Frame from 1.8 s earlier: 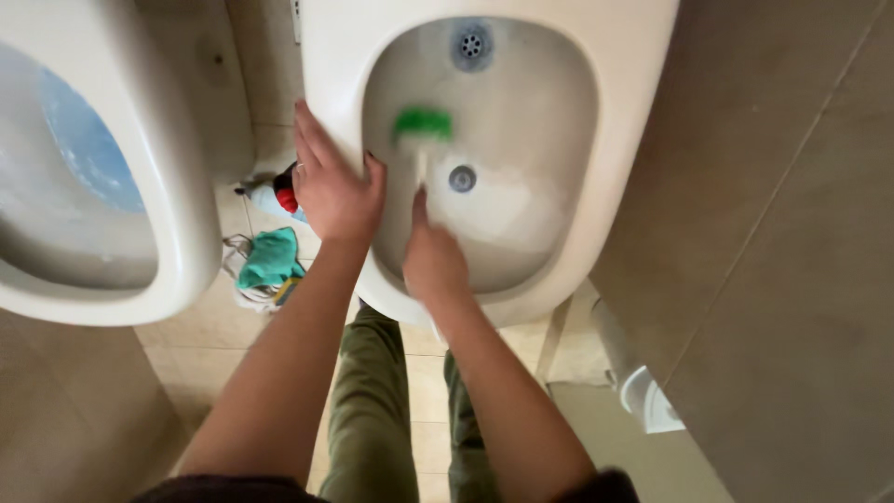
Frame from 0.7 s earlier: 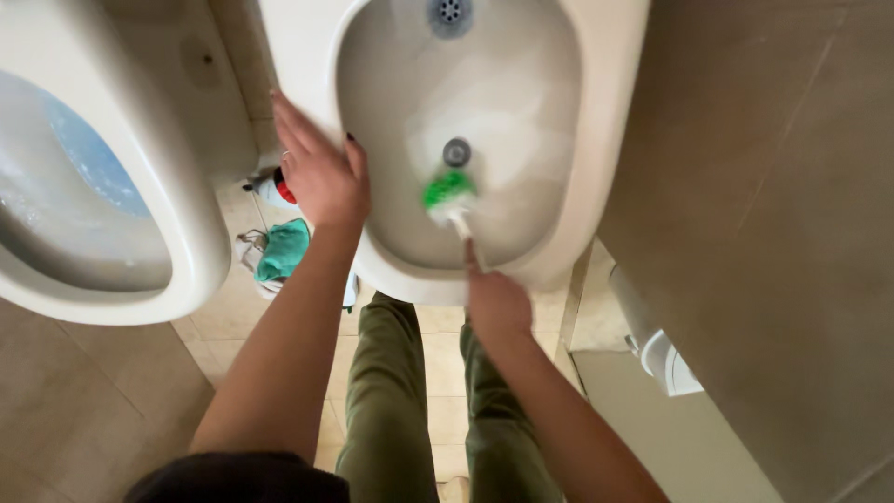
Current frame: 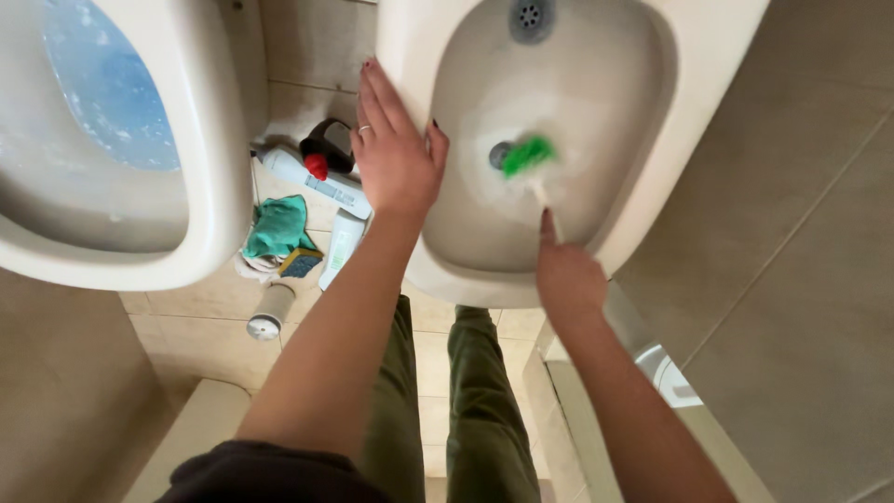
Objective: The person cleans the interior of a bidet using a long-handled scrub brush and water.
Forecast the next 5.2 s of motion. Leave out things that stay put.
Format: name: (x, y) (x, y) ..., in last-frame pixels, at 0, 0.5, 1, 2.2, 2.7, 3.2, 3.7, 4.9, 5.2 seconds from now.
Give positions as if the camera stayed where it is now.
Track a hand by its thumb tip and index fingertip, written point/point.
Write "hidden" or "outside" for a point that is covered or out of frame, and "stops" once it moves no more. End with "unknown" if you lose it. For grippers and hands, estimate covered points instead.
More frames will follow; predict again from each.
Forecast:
white scrub brush with green bristles: (541, 193) (478, 207) (481, 245) (508, 250) (502, 245) (506, 256) (532, 229) (530, 231) (541, 225)
left hand: (431, 125)/(367, 65) (427, 128)/(365, 69) (429, 122)/(362, 62) (428, 117)/(361, 60) (427, 114)/(358, 62) (410, 127)/(353, 79) (436, 247)/(406, 224) (442, 261)/(389, 231) (446, 263)/(392, 232)
right hand: (558, 260)/(554, 204) (492, 266)/(489, 224) (507, 293)/(491, 248) (582, 245)/(525, 242) (569, 250)/(521, 247) (576, 265)/(520, 251) (605, 234)/(538, 223) (588, 237)/(533, 224) (602, 236)/(547, 220)

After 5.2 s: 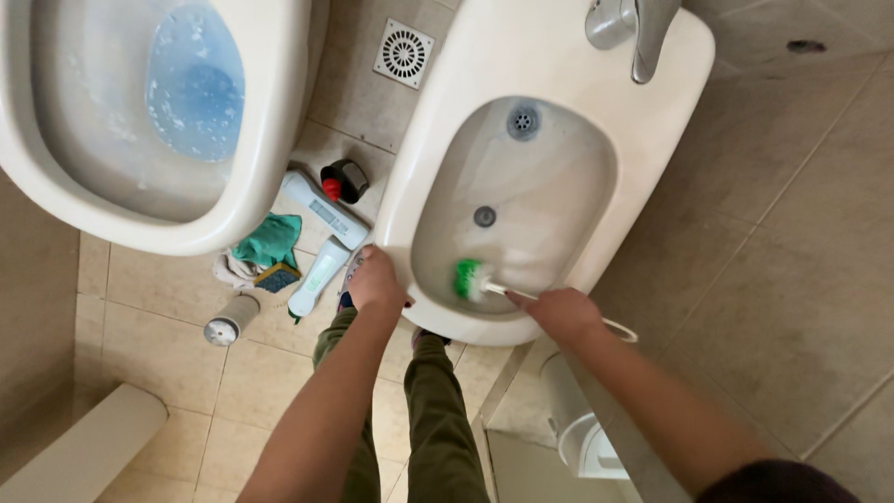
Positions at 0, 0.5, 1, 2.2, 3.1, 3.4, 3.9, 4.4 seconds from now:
white scrub brush with green bristles: (500, 289) (492, 285) (464, 278) (490, 283) (465, 285) (460, 283) (447, 278) (428, 276)
left hand: (410, 302)/(369, 260) (410, 303)/(367, 258) (403, 306)/(362, 265) (394, 290)/(361, 250) (399, 296)/(362, 248) (402, 297)/(364, 251) (399, 301)/(362, 248) (389, 295)/(359, 200)
right hand: (548, 309)/(506, 287) (544, 305)/(501, 288) (518, 299)/(476, 282) (545, 294)/(498, 279) (525, 288)/(480, 285) (523, 293)/(479, 289) (492, 323)/(458, 281) (430, 313)/(434, 273)

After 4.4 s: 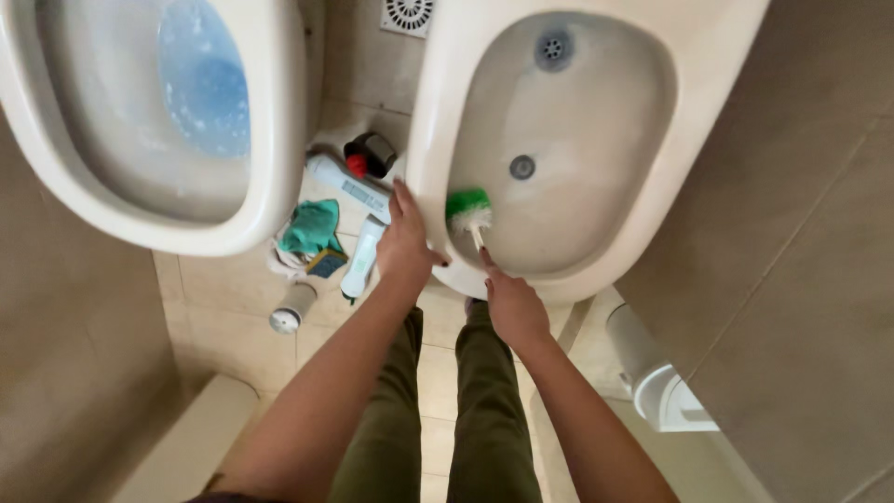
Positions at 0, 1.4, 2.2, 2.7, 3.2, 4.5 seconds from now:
white scrub brush with green bristles: (478, 239) (532, 259) (560, 243) (532, 220) (535, 205) (601, 221)
left hand: (442, 266)/(391, 179) (416, 239)/(409, 223) (418, 189)/(423, 189) (519, 243)/(510, 244) (524, 225)/(516, 227) (577, 240)/(569, 238)
right hand: (487, 276)/(483, 235) (529, 305)/(536, 265) (549, 298)/(564, 255) (512, 272)/(540, 236) (680, 230)/(690, 211) (672, 224)/(659, 236)

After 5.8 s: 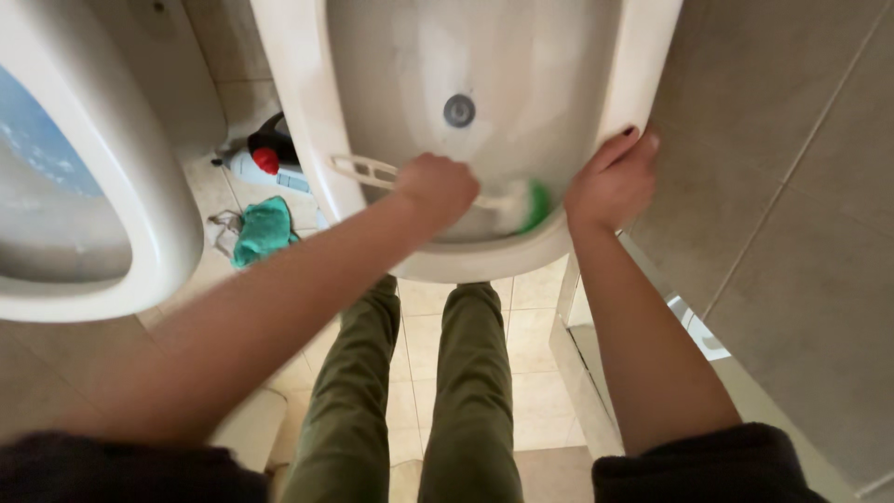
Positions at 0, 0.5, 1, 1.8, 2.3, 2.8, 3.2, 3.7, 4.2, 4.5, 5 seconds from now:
white scrub brush with green bristles: (486, 203) (508, 179) (529, 99) (563, 35) (531, 6) (483, 9) (481, 73) (525, 135) (505, 160) (469, 124) (473, 125)
left hand: (450, 197)/(450, 198) (469, 187)/(474, 184) (496, 128)/(500, 117) (551, 39)/(574, 50) (524, 35)/(547, 35) (477, 54)/(479, 62) (460, 129)/(465, 121) (493, 169)/(492, 161) (477, 185)/(478, 170) (447, 158)/(442, 143) (462, 148)/(452, 141)
right hand: (631, 127)/(630, 135) (625, 132)/(624, 142) (632, 133)/(628, 143) (626, 132)/(635, 128) (625, 131)/(625, 138) (628, 134)/(636, 133) (629, 134)/(644, 121) (625, 131)/(641, 124) (628, 113)/(643, 104) stops

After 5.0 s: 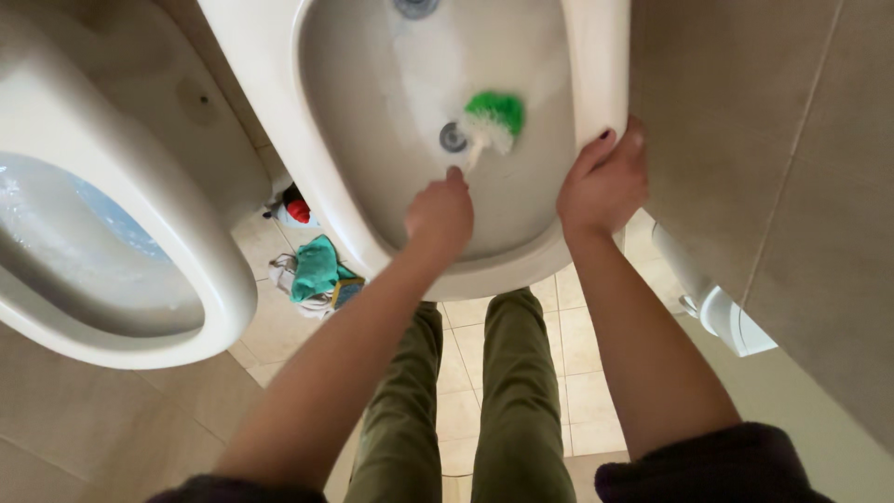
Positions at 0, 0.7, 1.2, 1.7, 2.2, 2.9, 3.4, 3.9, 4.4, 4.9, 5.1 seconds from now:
white scrub brush with green bristles: (472, 159) (451, 149) (434, 121) (419, 78) (412, 134) (437, 123) (457, 191) (411, 170) (421, 83) (437, 87) (473, 199)
left hand: (464, 183)/(456, 176) (431, 166)/(425, 150) (414, 152)/(408, 144) (414, 115)/(402, 117) (386, 166)/(371, 133) (422, 162)/(421, 137) (432, 214)/(429, 188) (394, 200)/(382, 182) (408, 113)/(407, 118) (424, 117)/(425, 120) (456, 229)/(446, 213)

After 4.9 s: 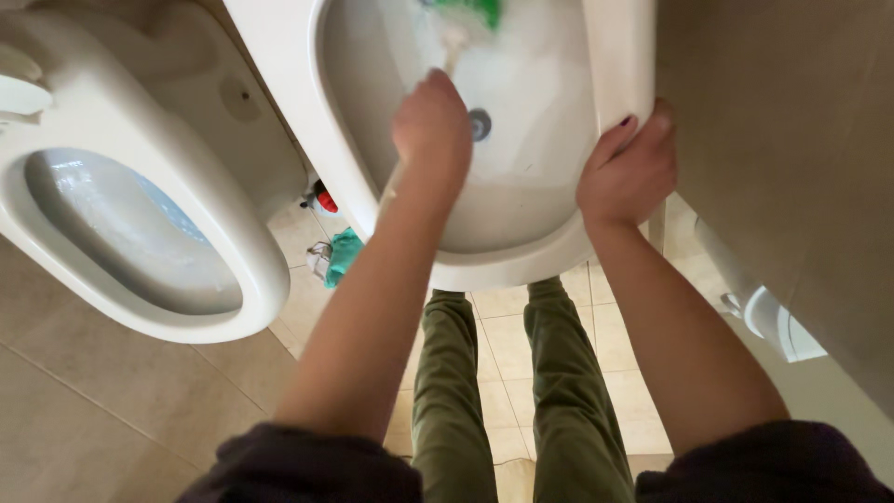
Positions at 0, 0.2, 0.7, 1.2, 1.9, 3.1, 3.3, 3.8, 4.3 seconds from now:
white scrub brush with green bristles: (450, 63) (486, 180) (464, 191) (452, 188) (494, 214) (404, 131) (420, 180) (499, 198) (541, 144)
left hand: (436, 95)/(438, 98) (469, 210)/(459, 194) (441, 215)/(438, 210) (438, 216)/(436, 217) (474, 225)/(474, 224) (386, 173)/(399, 164) (405, 224)/(411, 212) (487, 218)/(483, 213) (527, 172)/(522, 151)
right hand: (624, 120)/(654, 100) (627, 112)/(659, 94) (630, 118)/(656, 101) (628, 118)/(662, 95) (632, 116)/(665, 94) (641, 115)/(663, 104) (639, 116)/(664, 99) (635, 115)/(658, 104) (641, 113)/(645, 128)

